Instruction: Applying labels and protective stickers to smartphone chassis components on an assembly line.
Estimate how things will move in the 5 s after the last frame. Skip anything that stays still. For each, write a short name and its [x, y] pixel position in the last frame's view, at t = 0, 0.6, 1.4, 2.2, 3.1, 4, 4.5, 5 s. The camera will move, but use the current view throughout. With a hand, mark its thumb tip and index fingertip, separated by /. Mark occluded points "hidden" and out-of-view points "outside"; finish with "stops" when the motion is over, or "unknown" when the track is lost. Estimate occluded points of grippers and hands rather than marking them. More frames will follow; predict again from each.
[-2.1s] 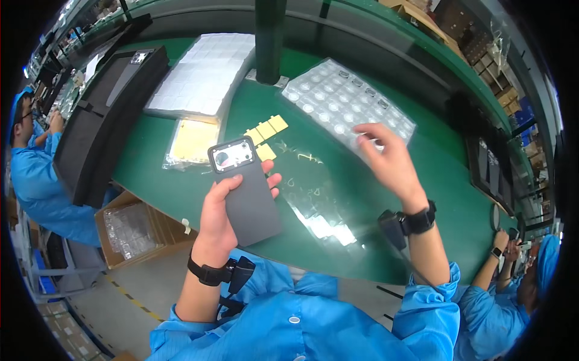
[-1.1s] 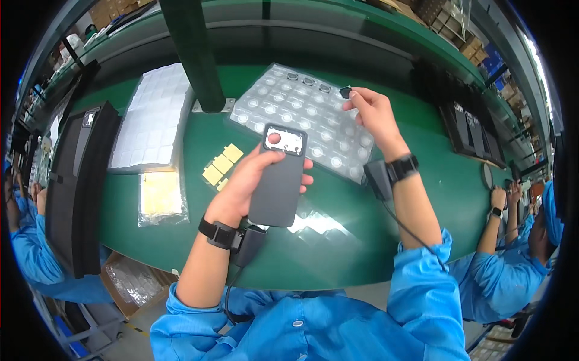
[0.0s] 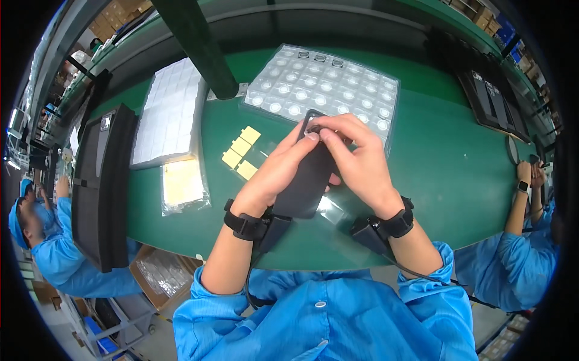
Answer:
pale green phone back cover with black inside: [306, 171] [312, 170] [252, 225] [231, 215] [228, 251] [242, 201] [238, 196] [238, 200]
small black camera lens insert: [314, 132] [317, 128] [201, 202] hidden hidden hidden hidden hidden
yellow protective sticker: [250, 135] [250, 135] [250, 135] [250, 135] [250, 135] [250, 135] [250, 135] [248, 147]
left hand: [313, 134]/[325, 122] [312, 135]/[327, 122] [213, 187]/[236, 148] [204, 206]/[213, 152] [209, 234]/[214, 216] [219, 181]/[234, 171] [216, 177]/[230, 164] [217, 178]/[230, 165]
right hand: [325, 136]/[316, 124] [327, 135]/[330, 120] [229, 184]/[221, 166] [231, 201]/[218, 192] [239, 188]/[241, 175] [253, 139]/[241, 134] [249, 141]/[239, 137] [250, 142]/[249, 136]

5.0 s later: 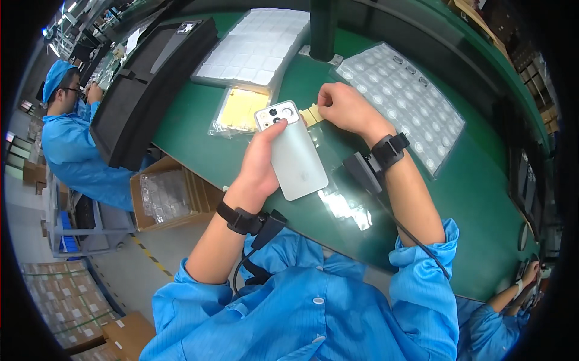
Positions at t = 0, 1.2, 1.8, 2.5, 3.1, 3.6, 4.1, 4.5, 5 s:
pale green phone back cover with black inside: [292, 152] [289, 151] [290, 149] [304, 143] [306, 173] [312, 175] [304, 172] [298, 171] [297, 182]
yellow protective sticker: [318, 112] [313, 111] [315, 108] [342, 97] [335, 133] [343, 133] [329, 127] [323, 126] [329, 137]
left hand: [285, 122]/[300, 117] [285, 121]/[299, 115] [282, 120]/[294, 116] [297, 112]/[306, 106] [290, 108]/[329, 103] [282, 103]/[336, 104] [279, 105]/[331, 111] [272, 106]/[323, 112] [267, 113]/[324, 114]
right hand: [324, 107]/[324, 102] [322, 102]/[322, 102] [321, 103]/[321, 99] [341, 97]/[340, 97] [356, 124]/[360, 101] [361, 127]/[361, 106] [342, 122]/[341, 107] [337, 124]/[336, 110] [340, 131]/[346, 109]

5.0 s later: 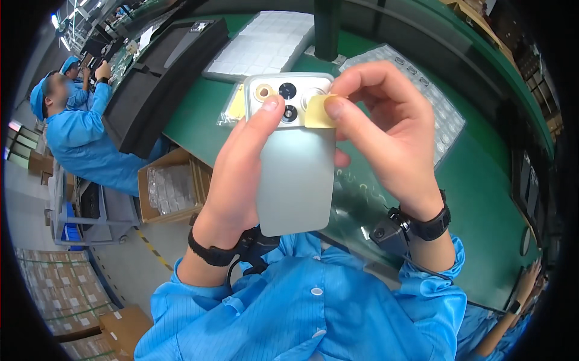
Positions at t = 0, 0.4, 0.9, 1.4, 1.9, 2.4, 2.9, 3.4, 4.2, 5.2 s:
pale green phone back cover with black inside: [294, 158] [300, 161] [300, 160] [301, 160] [301, 167] [297, 171] [300, 169] [304, 162] [311, 147] [373, 167]
yellow protective sticker: [319, 111] [317, 108] [316, 109] [315, 106] [317, 111] [316, 117] [318, 116] [322, 108] [315, 89] [409, 129]
left hand: [269, 94]/[321, 100] [270, 93]/[324, 98] [271, 94]/[325, 103] [307, 119]/[313, 100] [311, 129]/[320, 106] [312, 134]/[324, 111] [313, 134]/[323, 111] [313, 133]/[322, 110] [279, 92]/[307, 86] [359, 83]/[387, 112]
right hand: [331, 109]/[337, 91] [329, 107]/[332, 89] [328, 109]/[332, 92] [328, 105]/[333, 88] [337, 102]/[341, 92] [332, 108]/[337, 99] [332, 106]/[337, 100] [325, 111]/[329, 94] [333, 118]/[317, 84] [412, 88]/[394, 80]

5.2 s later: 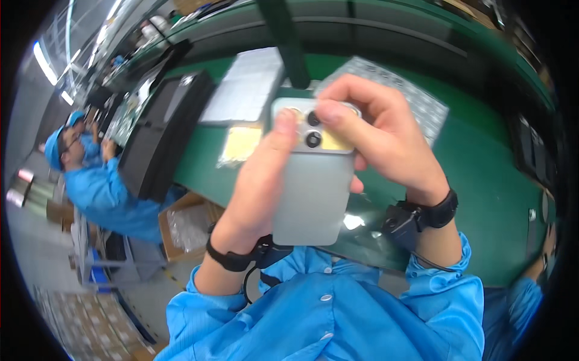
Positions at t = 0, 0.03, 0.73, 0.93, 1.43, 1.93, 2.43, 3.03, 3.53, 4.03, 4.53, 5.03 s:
pale green phone back cover with black inside: [312, 176] [303, 182] [280, 188] [199, 164] [143, 99] hidden hidden hidden [177, 99] stops
yellow protective sticker: [337, 135] [327, 144] [291, 148] [194, 123] hidden hidden hidden hidden hidden hidden hidden hidden
pale green phone back cover with black inside: [533, 232] [533, 232] [533, 232] [533, 232] [533, 232] [533, 232] [527, 222] [538, 199] [455, 127] [343, 112] [340, 139] [345, 140]
left hand: [280, 116]/[324, 126] [280, 124]/[331, 139] [241, 146]/[296, 143] [164, 139]/[200, 115] [153, 80]/[142, 72] [170, 83]/[172, 77] [176, 78]/[173, 73] [180, 80]/[172, 79] [181, 78]/[176, 74] [321, 140]/[320, 80] [349, 132]/[371, 127] [354, 135]/[367, 126]
right hand: [318, 104]/[312, 100] [312, 112]/[307, 123] [400, 146]/[385, 159] [468, 155]/[458, 156] [474, 153]/[469, 147] [482, 185]/[483, 179] [524, 208]/[537, 208] [536, 186]/[544, 178] [455, 124]/[471, 105] [356, 85]/[366, 61] [401, 79]/[398, 73] [402, 71]/[403, 70]

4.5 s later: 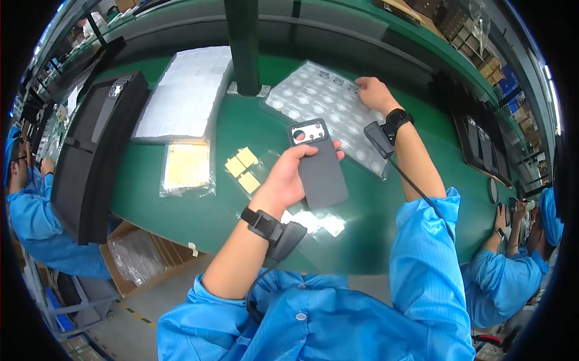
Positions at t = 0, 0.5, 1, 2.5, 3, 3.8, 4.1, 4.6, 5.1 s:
pale green phone back cover with black inside: [318, 164] [322, 166] [327, 173] [334, 183] [331, 182] [345, 182] [356, 191] [374, 205] [433, 227]
small black camera lens insert: [354, 88] [361, 88] [344, 136] [331, 145] [329, 145] [328, 145] [331, 147] [374, 156] [414, 165]
left hand: [316, 150]/[336, 143] [322, 153]/[331, 141] [325, 153]/[331, 134] [328, 150]/[343, 140] [326, 144]/[340, 135] [321, 149]/[335, 140] [329, 155]/[341, 142] [317, 137]/[324, 131] [379, 127]/[398, 137]
right hand: [360, 90]/[355, 82] [364, 83]/[363, 81] [350, 135]/[337, 129] [340, 141]/[335, 142] [337, 136]/[335, 141] [343, 134]/[332, 142] [346, 139]/[334, 146] [345, 138]/[332, 136] [442, 163]/[450, 146]

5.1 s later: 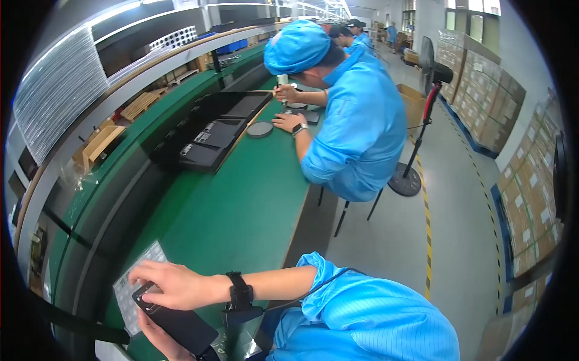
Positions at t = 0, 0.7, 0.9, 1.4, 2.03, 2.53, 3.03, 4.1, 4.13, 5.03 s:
pale green phone back cover with black inside: [176, 322] [156, 311] [142, 316] outside outside outside outside outside outside outside
left hand: [136, 308]/[147, 291] [132, 305]/[123, 283] [149, 311]/[118, 300] outside outside outside outside outside outside outside
right hand: [144, 295]/[135, 283] [141, 305]/[144, 301] [140, 301]/[144, 304] outside [163, 359]/[158, 360] [162, 356]/[161, 357] [164, 358]/[161, 357] [164, 360]/[159, 358] [164, 360]/[161, 358] outside

